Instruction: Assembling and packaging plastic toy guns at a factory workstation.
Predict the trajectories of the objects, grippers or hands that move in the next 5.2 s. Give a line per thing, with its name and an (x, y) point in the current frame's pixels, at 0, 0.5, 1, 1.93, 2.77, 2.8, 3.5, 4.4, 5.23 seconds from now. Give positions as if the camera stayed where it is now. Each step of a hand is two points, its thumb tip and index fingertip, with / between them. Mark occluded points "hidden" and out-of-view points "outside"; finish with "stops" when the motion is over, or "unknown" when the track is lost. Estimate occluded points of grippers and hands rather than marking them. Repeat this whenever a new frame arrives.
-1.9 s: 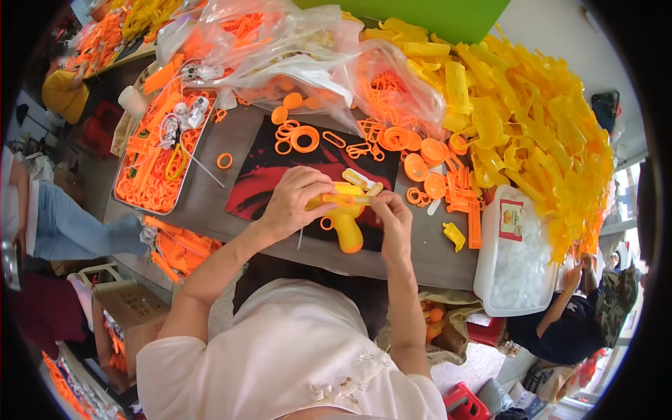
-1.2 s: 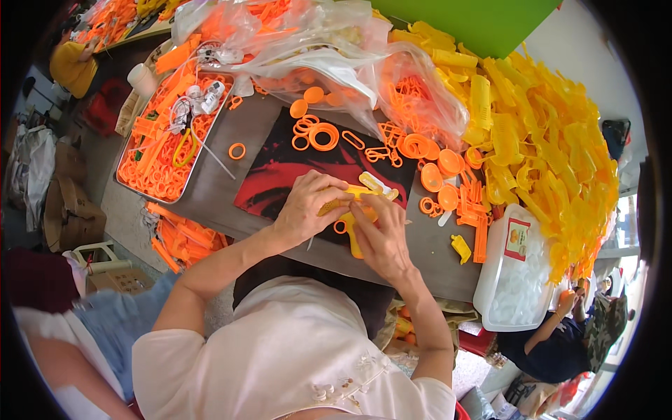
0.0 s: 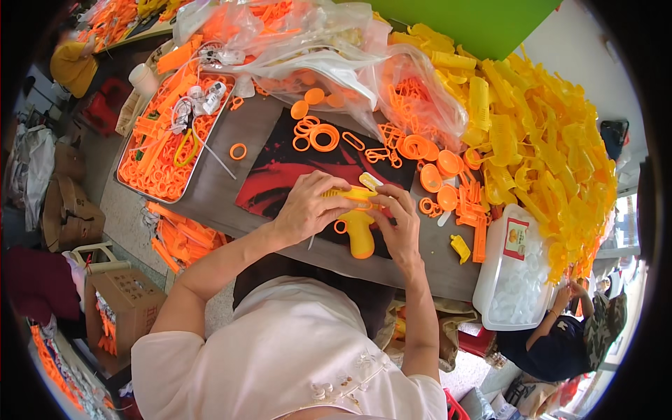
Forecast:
assembled yellow and orange toy gun: (354, 213) (353, 213) (353, 211) (348, 223) (412, 327) (410, 326) hidden hidden hidden
small yellow plastic cover: (460, 248) (460, 248) (460, 248) (460, 248) (460, 248) (460, 248) (469, 236) stops
left hand: (346, 213)/(353, 205) (338, 217)/(353, 206) (334, 218)/(346, 209) (331, 237)/(352, 202) (358, 277)/(382, 267) (356, 274)/(379, 263) (319, 220)/(331, 203) (330, 217)/(342, 188) (416, 179)/(426, 157)
right hand: (368, 213)/(373, 200) (369, 213)/(372, 202) (369, 204)/(374, 192) (359, 233)/(374, 203) (415, 332)/(425, 330) (414, 328)/(420, 326) (428, 220)/(428, 215) (449, 109)/(460, 110) (486, 200)/(483, 189)

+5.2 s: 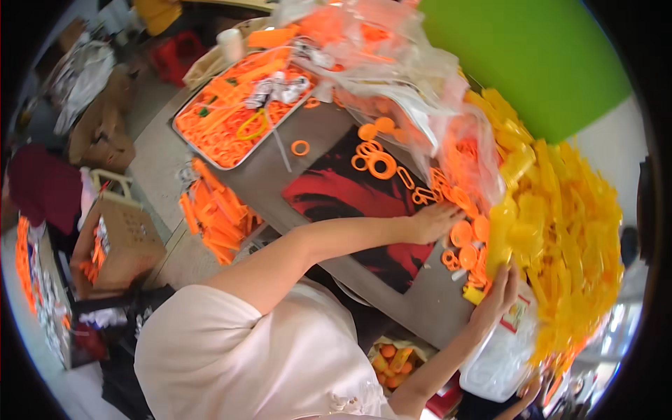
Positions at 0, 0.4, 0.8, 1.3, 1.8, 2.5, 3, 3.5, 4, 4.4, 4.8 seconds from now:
yellow gun half shell: (504, 233) (401, 233) (384, 216) (383, 217) (383, 222) (383, 222) (386, 219) (388, 213) (395, 213) (403, 214) (392, 215)
white motor unit with orange battery case: hidden hidden (294, 88) (302, 64) (429, 62) (471, 228) (479, 315) (395, 262) (393, 263) (390, 265) (384, 254)
left hand: (448, 232)/(464, 215) (331, 214)/(346, 208) (279, 101)/(283, 91) (303, 68)/(303, 54) (433, 79)/(432, 46) (486, 228)/(473, 224) (392, 205)/(400, 182) (383, 208)/(383, 191) (383, 206)/(389, 194) (390, 213)/(396, 201) (381, 207)/(386, 190)
right hand: (503, 270)/(504, 260) (409, 261)/(416, 247) (397, 255)/(404, 244) (400, 255)/(403, 248) (425, 248)/(430, 240) (474, 253)/(478, 249) (515, 296)/(518, 277) (397, 234)/(397, 231) (400, 236)/(405, 239) (401, 238)/(405, 242) (393, 233)/(398, 234)

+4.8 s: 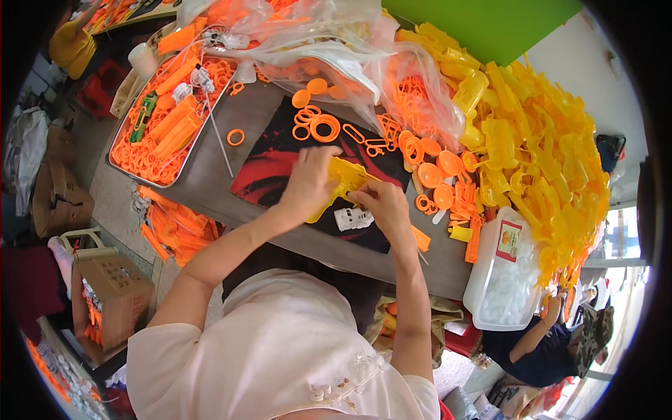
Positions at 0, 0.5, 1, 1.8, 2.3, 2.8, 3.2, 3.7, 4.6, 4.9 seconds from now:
yellow gun half shell: (344, 178) (353, 174) (352, 172) (352, 172) (352, 172) (333, 165) (332, 163) (338, 168) (354, 179) (359, 178)
white motor unit with orange battery case: (353, 218) (346, 215) (395, 200) (350, 209) (349, 205) (354, 200) (350, 195) (356, 209) (354, 209) (362, 209)
left hand: (334, 172)/(333, 153) (347, 186)/(341, 183) (384, 205)/(388, 185) (323, 204)/(332, 172) (320, 206)/(326, 192) (325, 202)/(328, 191) (327, 203)/(330, 192) (323, 196)/(323, 187) (345, 184)/(353, 175) (347, 192)/(349, 182)
right hand: (355, 195)/(360, 193) (413, 245)/(428, 231) (418, 230)/(437, 222) (359, 227)/(372, 219) (352, 203)/(374, 203) (356, 184)/(356, 173) (352, 178)/(351, 167) (361, 187)/(355, 176) (356, 196)/(362, 177) (360, 219)/(358, 197)

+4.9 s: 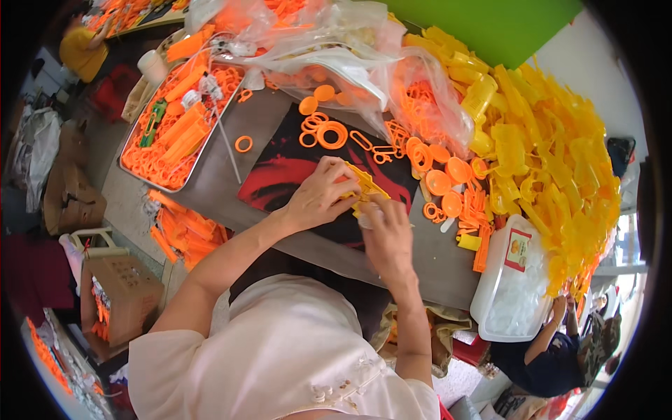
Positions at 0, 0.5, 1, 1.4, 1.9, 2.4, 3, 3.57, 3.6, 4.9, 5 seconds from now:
yellow gun half shell: (362, 185) (361, 190) (368, 198) (367, 197) (369, 196) (369, 196) (360, 191) (370, 196) (370, 195) (358, 190) (355, 190)
white motor unit with orange battery case: (368, 215) (381, 198) (384, 182) (380, 184) (365, 171) (370, 173) (372, 173) (371, 173) (369, 170) (375, 175) (374, 175)
left hand: (353, 198)/(355, 189) (356, 199)/(360, 188) (368, 187)/(379, 166) (363, 186)/(379, 167) (359, 183)/(372, 159) (364, 186)/(375, 160) (367, 187)/(377, 161) (362, 183)/(376, 161) stops
right hand: (366, 226)/(363, 204) (402, 183)/(385, 204) (394, 205)/(397, 203) (380, 199)/(395, 177) (375, 223)/(389, 209) (346, 224)/(350, 223) (363, 194)/(366, 181) (359, 210)/(388, 173) (358, 210)/(389, 172) (358, 198)/(398, 160) (356, 197)/(397, 160)

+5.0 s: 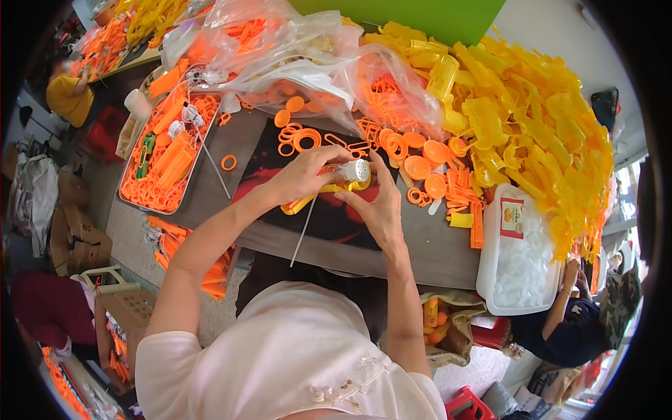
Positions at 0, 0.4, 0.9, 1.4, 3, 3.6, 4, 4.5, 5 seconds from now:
yellow gun half shell: (334, 187) (337, 204) (340, 192) (337, 188) (335, 186) (326, 185) (310, 169) (308, 165) (250, 140)
white motor unit with orange battery case: (353, 171) (344, 192) (350, 184) (351, 185) (352, 185) (339, 181) (336, 183) (335, 181) (272, 142)
orange ring trigger: (414, 195) (414, 195) (422, 197) (362, 224) (331, 204) (317, 197) hidden hidden hidden
left hand: (342, 177)/(352, 158) (336, 199)/(345, 183) (332, 190)/(332, 175) (320, 197)/(321, 183) (333, 193)/(322, 181) (329, 186)/(327, 174) (331, 203)/(331, 196) (327, 198)/(334, 181) (263, 159)/(262, 139)
right hand: (339, 195)/(372, 154) (343, 213)/(367, 175) (424, 196)/(428, 190) (363, 231)/(358, 220) (336, 221)/(332, 202) (350, 198)/(351, 172) (343, 199)/(347, 177) (342, 197)/(344, 176) (333, 204)/(336, 188)

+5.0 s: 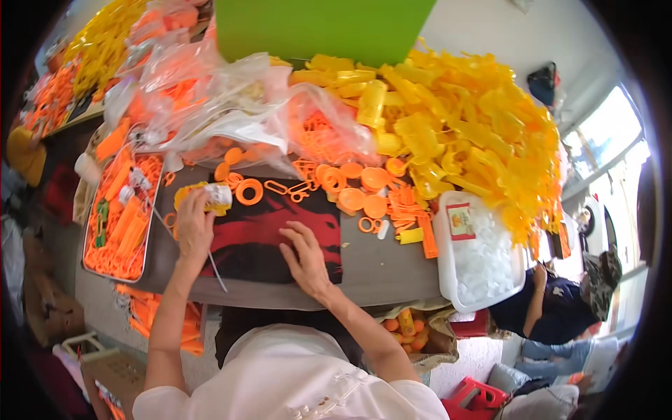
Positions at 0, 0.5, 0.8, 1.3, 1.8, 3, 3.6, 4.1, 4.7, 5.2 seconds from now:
yellow gun half shell: (195, 197) (197, 167) stops
white motor unit with orange battery case: (216, 195) (211, 165) stops
yellow gun half shell: hidden (419, 135) (419, 135) (457, 128) (292, 233) (270, 236) (238, 258) stops
white motor unit with orange battery case: (139, 178) (139, 178) (139, 178) (139, 178) (139, 178) (92, 161) (107, 149) (165, 155) (133, 176) (115, 187)
white motor unit with orange battery case: (126, 194) (126, 194) (126, 194) (126, 194) (126, 194) hidden (133, 209) (233, 214) (287, 192) (309, 196)
left hand: (210, 213)/(207, 193) (264, 217)/(267, 206) (265, 224)/(265, 214) (276, 221)/(277, 207) (245, 208)/(247, 204) (108, 160)/(92, 149) (127, 150)/(101, 132) (191, 160)/(163, 138) (121, 171)/(106, 163) (115, 176)/(104, 173)
right hand: (284, 247)/(284, 231) (401, 187)/(409, 179) (421, 156)/(428, 149) (453, 120)/(453, 120) (339, 241)/(336, 238) (312, 247)/(309, 239) (200, 268)/(196, 235) (229, 221)/(246, 190) (292, 175)/(298, 159) (314, 180)/(314, 172)

